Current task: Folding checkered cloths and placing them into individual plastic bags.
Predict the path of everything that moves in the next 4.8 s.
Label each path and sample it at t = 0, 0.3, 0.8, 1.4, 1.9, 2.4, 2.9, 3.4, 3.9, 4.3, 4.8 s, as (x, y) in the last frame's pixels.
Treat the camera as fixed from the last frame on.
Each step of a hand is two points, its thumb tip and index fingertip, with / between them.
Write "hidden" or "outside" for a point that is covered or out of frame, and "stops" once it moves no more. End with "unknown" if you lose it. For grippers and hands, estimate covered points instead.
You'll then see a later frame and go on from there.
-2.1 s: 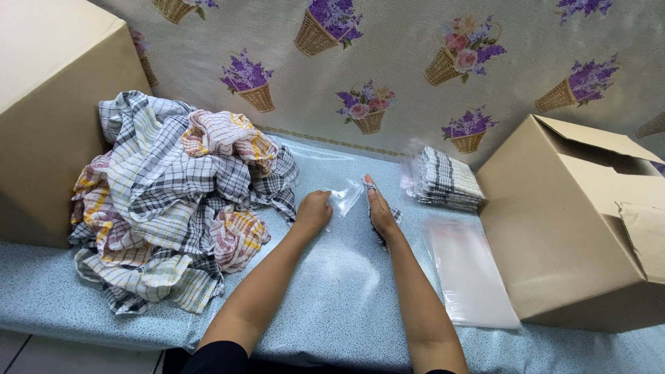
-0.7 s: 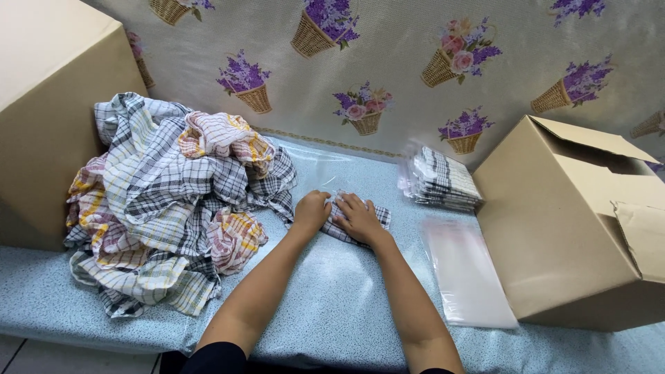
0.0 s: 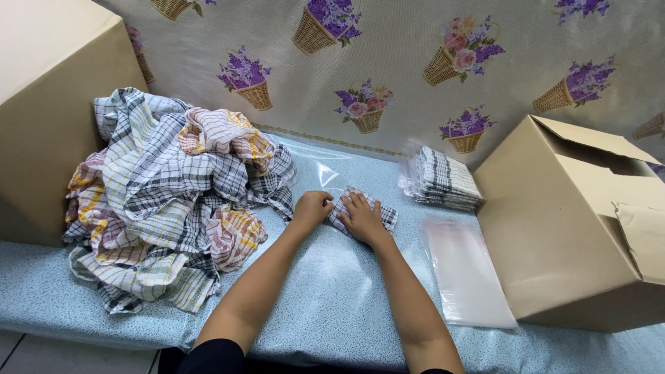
clear plastic bag: (323, 189) (328, 191) (331, 196) (337, 200) (347, 208) stops
left hand: (331, 204)/(332, 199) (331, 201)/(335, 198) (334, 204)/(337, 199) (336, 207)/(339, 202) (341, 206)/(348, 200) (343, 212)/(344, 200) (345, 211)/(344, 199) (350, 214)/(348, 201) (357, 219)/(353, 204) (357, 217)/(355, 201) (342, 209)/(341, 197)
right hand: (338, 212)/(342, 198) (340, 211)/(345, 197) (335, 215)/(343, 198) (339, 212)/(340, 198) (350, 210)/(355, 196) (346, 211)/(353, 194) (347, 211)/(349, 196) (354, 212)/(358, 198) (361, 210)/(364, 195) (358, 214)/(356, 200) (366, 219)/(366, 204)

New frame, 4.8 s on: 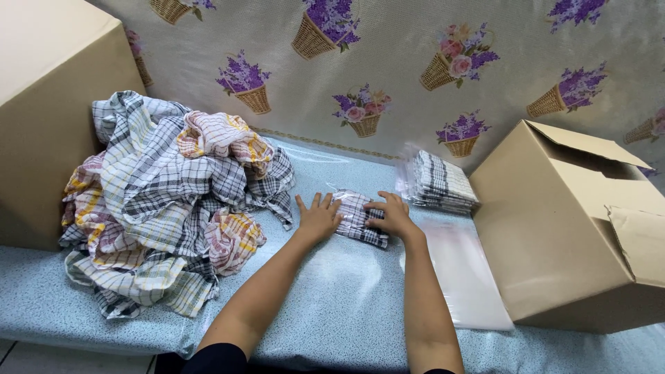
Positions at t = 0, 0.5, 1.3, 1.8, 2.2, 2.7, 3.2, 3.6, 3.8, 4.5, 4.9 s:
folded black-and-white checkered cloth: (361, 219) (359, 219) (357, 217) (357, 217) (355, 219) (352, 215) (344, 210) stops
right hand: (364, 223)/(364, 208) (368, 231)/(366, 220) (371, 213)/(376, 209) (367, 206)/(367, 202) (369, 229)/(371, 224) (365, 228)/(364, 223) (354, 220)/(354, 216) (357, 228)/(353, 217) (353, 216)/(354, 209) (362, 231)/(363, 227) (361, 228)/(360, 228)

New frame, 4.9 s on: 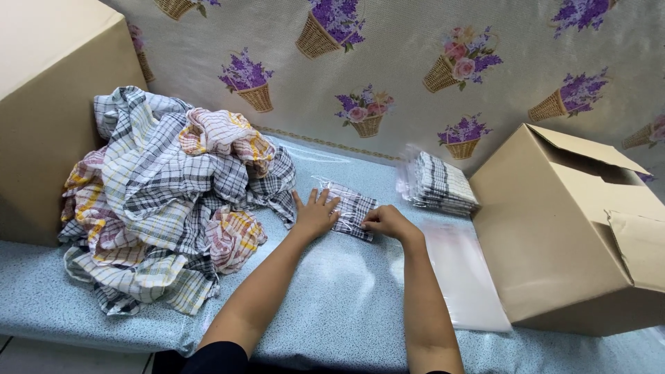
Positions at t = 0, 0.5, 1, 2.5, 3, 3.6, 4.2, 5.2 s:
folded black-and-white checkered cloth: (347, 212) (344, 209) (343, 207) (335, 205) (330, 218) (323, 205) (324, 206) (343, 213)
clear plastic bag: (344, 210) (342, 208) (341, 206) (335, 205) (331, 217) (327, 207) (327, 207) (342, 217)
left hand: (338, 212)/(338, 200) (354, 219)/(348, 204) (353, 215)/(352, 201) (346, 213)/(346, 203) (343, 210)/(339, 206) (339, 208)/(330, 195) (345, 208)/(328, 196) (343, 200)/(343, 181)
right hand: (363, 228)/(361, 229) (360, 225)/(357, 220) (360, 223)/(356, 217) (361, 223)/(357, 212) (360, 219)/(356, 212) (351, 218)/(347, 215) (349, 217)/(350, 227) (366, 201)/(373, 199)

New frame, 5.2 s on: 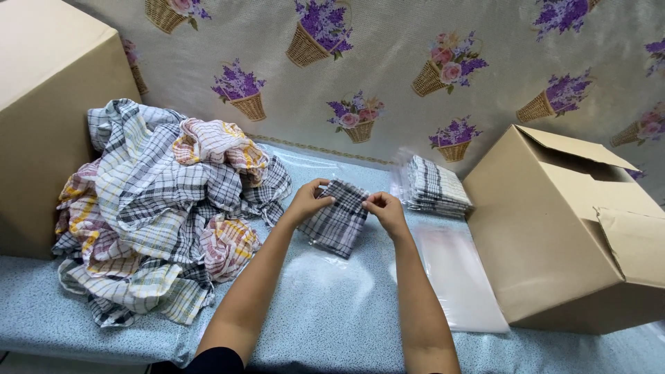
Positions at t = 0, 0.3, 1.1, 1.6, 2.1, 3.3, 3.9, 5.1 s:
folded black-and-white checkered cloth: (336, 217) (346, 204) (342, 213) (344, 212) (362, 189) (320, 226) (334, 226) (345, 232)
clear plastic bag: (335, 221) (345, 207) (341, 216) (343, 215) (362, 189) (323, 235) (338, 232) (347, 229)
left hand: (335, 204)/(335, 186) (340, 190)/(337, 171) (343, 182)/(341, 175) (347, 180)/(344, 176) (344, 180)/(347, 182) (322, 211)/(322, 199) (318, 217)/(311, 197) (329, 223)/(335, 216)
right hand: (359, 205)/(365, 202) (371, 194)/(379, 187) (367, 196)/(372, 188) (375, 195)/(379, 193) (386, 185)/(407, 168) (323, 221)/(327, 205) (348, 217)/(356, 196) (377, 204)/(378, 192)

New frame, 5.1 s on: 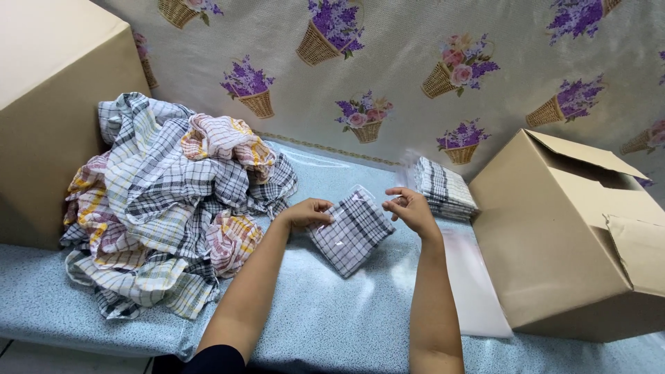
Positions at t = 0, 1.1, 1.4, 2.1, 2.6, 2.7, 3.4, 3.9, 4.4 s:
folded black-and-white checkered cloth: (351, 232) (341, 230) (341, 231) (344, 234) (347, 215) (346, 207) (348, 231) stops
clear plastic bag: (353, 229) (344, 227) (343, 228) (346, 229) (349, 209) (347, 200) (348, 224) (348, 229) (347, 223)
right hand: (384, 205)/(385, 193) (348, 215)/(352, 202) (348, 217)/(351, 203) (373, 206)/(384, 195) (382, 199)/(395, 192) (375, 199)/(389, 191) (370, 203)/(374, 193) stops

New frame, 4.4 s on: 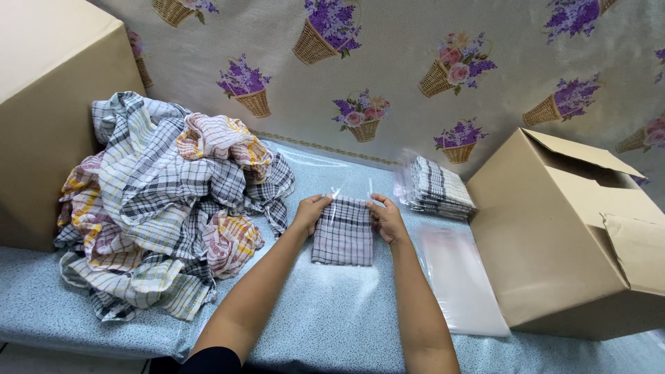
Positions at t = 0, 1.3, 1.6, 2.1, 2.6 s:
folded black-and-white checkered cloth: (344, 231) (434, 185) (437, 185) (446, 183) (447, 182)
clear plastic bag: (345, 222) (429, 179) (432, 181) (440, 179) (440, 177)
left hand: (330, 197)/(326, 196) (349, 214)/(347, 196) (348, 213)/(348, 201) stops
right hand: (367, 203)/(372, 197) (449, 205)/(463, 203) (452, 207)/(470, 218) (449, 208)/(471, 204) (423, 195)/(440, 183)

